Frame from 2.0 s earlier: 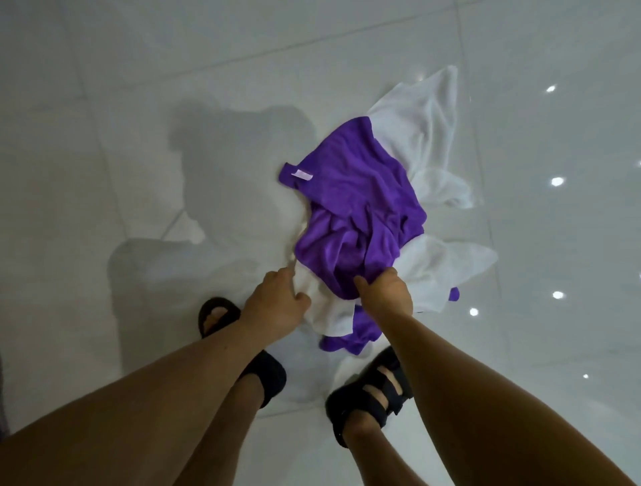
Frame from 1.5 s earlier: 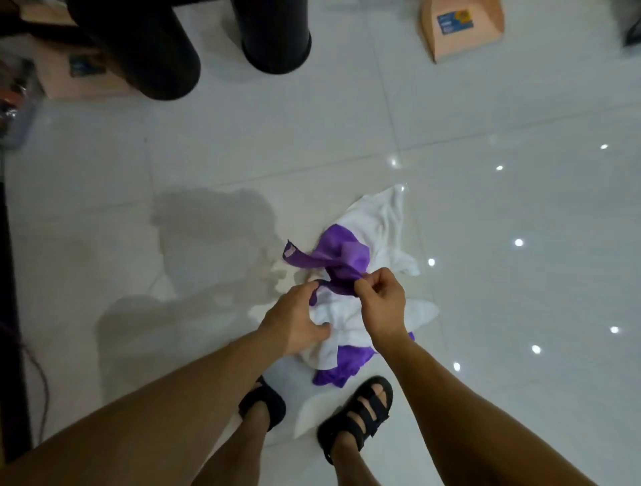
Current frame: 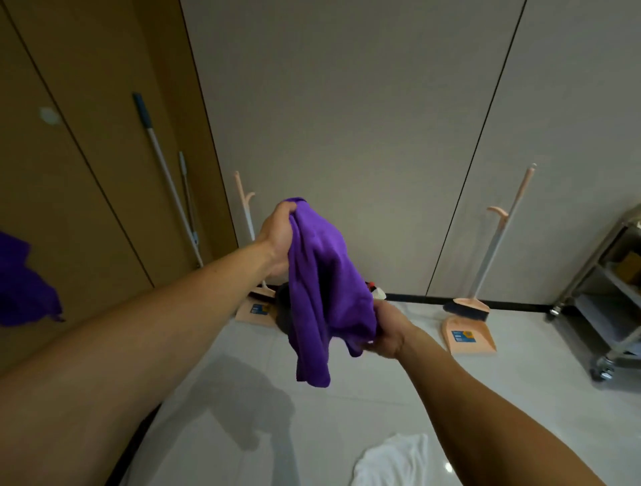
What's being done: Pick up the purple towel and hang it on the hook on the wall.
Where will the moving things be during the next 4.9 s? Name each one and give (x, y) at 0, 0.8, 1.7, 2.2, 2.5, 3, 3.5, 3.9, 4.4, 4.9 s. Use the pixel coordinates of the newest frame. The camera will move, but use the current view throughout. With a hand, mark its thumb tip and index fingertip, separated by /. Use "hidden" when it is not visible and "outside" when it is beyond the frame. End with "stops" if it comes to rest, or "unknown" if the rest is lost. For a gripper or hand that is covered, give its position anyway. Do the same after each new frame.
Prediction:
purple towel: (325, 291) (294, 315) (232, 275) (175, 263) (161, 262) (185, 229) (163, 207) (121, 224) (46, 205) (29, 203)
left hand: (302, 208)/(317, 221) (204, 254)/(208, 257) (130, 227)/(137, 229) (57, 233)/(61, 226) (55, 231)/(56, 226) (93, 208)/(89, 216) (71, 180)/(71, 178) (11, 177)/(22, 171) outside/(3, 172) outside
right hand: (355, 307)/(349, 311) (372, 239)/(378, 250) (288, 215)/(297, 220) (216, 194)/(217, 194) (196, 205)/(204, 200) (215, 180)/(222, 182) (183, 151)/(188, 149) (113, 164)/(114, 162) (41, 155)/(54, 153) outside/(0, 149)

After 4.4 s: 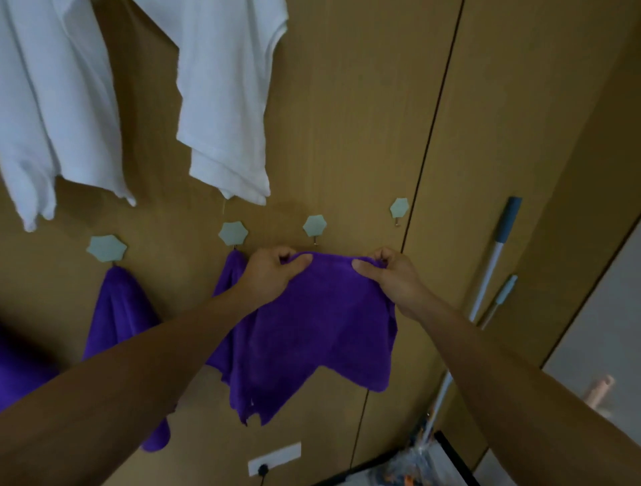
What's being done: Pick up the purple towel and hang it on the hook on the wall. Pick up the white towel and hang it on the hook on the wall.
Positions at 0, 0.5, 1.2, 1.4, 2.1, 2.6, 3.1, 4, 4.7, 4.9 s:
purple towel: (316, 321) (318, 290) (329, 311) (327, 314) (330, 322) (321, 310) (320, 315) stops
left hand: (310, 254)/(305, 270) (289, 227)/(285, 245) (306, 268)/(287, 251) (306, 270)/(308, 265) (306, 304)/(305, 292) (313, 353)/(305, 340) (357, 459)/(353, 440) unknown
right hand: (352, 264)/(366, 266) (327, 225)/(334, 229) (329, 256)/(339, 242) (330, 262)/(320, 248) (331, 305)/(324, 290) (333, 344)/(337, 326) (386, 476)/(405, 459) unknown

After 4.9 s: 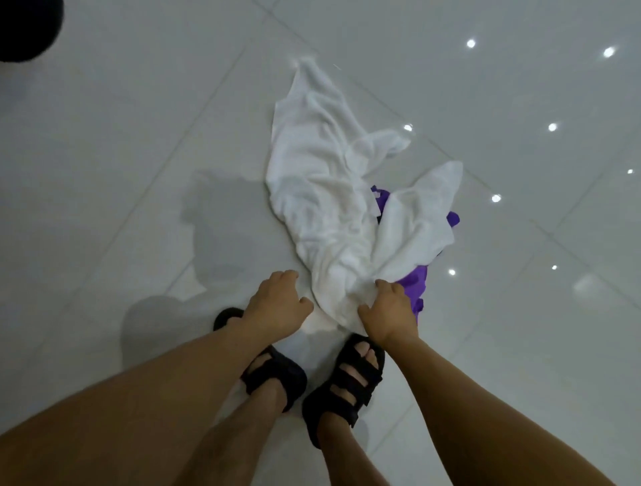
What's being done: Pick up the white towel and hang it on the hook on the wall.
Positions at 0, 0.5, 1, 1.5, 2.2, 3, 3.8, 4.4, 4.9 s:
white towel: (322, 195) (320, 183) (348, 108) hidden hidden hidden hidden hidden hidden
left hand: (308, 297)/(292, 268) (329, 305)/(328, 225) unknown
right hand: (365, 303)/(377, 282) (373, 274)/(359, 285) unknown

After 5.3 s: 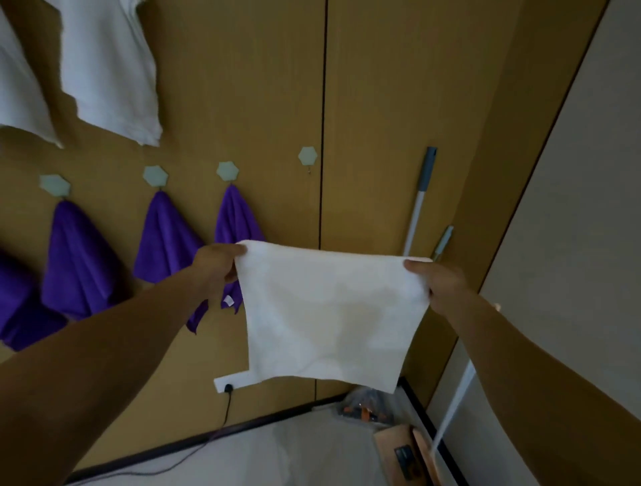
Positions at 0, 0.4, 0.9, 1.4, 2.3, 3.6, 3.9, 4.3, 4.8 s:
white towel: (329, 316) (323, 326) (285, 329) (265, 292) (211, 278) (232, 68) (214, 26) (211, 39) (208, 42)
left hand: (245, 250)/(242, 255) (225, 253)/(222, 259) (203, 256)/(197, 257) (168, 250)/(165, 233) (116, 204)/(114, 200) outside outside outside outside
right hand: (398, 266)/(406, 271) (393, 265)/(402, 268) (369, 268)/(371, 269) (347, 232)/(354, 222) (271, 196)/(284, 191) outside outside outside outside

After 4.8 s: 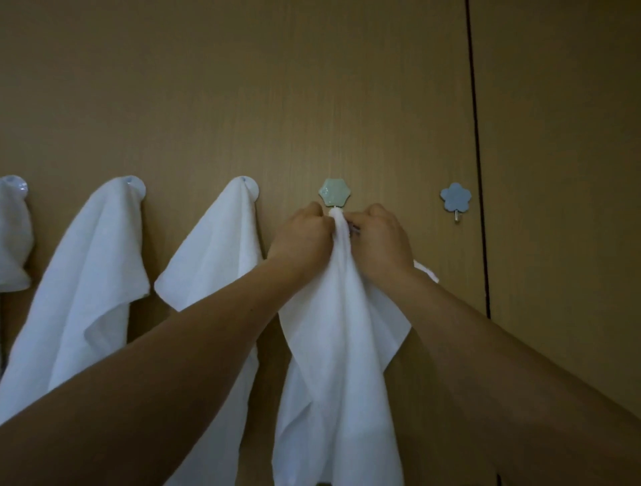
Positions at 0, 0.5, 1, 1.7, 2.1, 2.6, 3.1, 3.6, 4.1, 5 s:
white towel: (340, 346) (335, 343) (327, 372) (351, 400) (305, 480) stops
left hand: (326, 227)/(324, 231) (335, 220)/(333, 210) (328, 247)/(322, 252) (310, 351)/(308, 366) outside unknown
right hand: (340, 222)/(336, 229) (348, 223)/(342, 227) (345, 250)/(343, 251) (341, 360)/(350, 347) outside unknown

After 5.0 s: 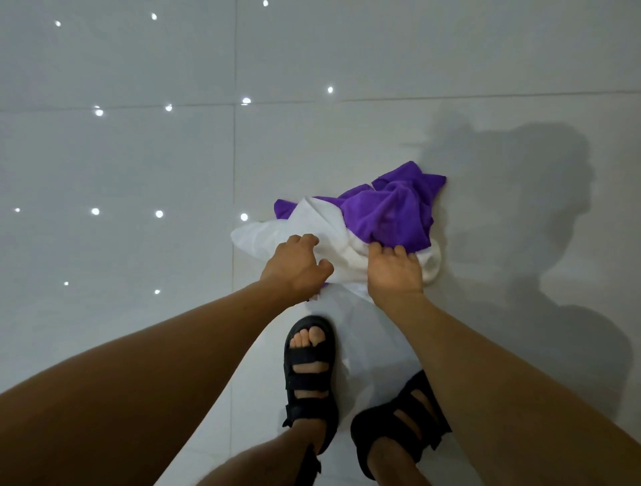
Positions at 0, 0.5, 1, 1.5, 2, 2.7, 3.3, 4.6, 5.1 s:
left hand: (327, 259)/(314, 236) (409, 307)/(357, 142) unknown

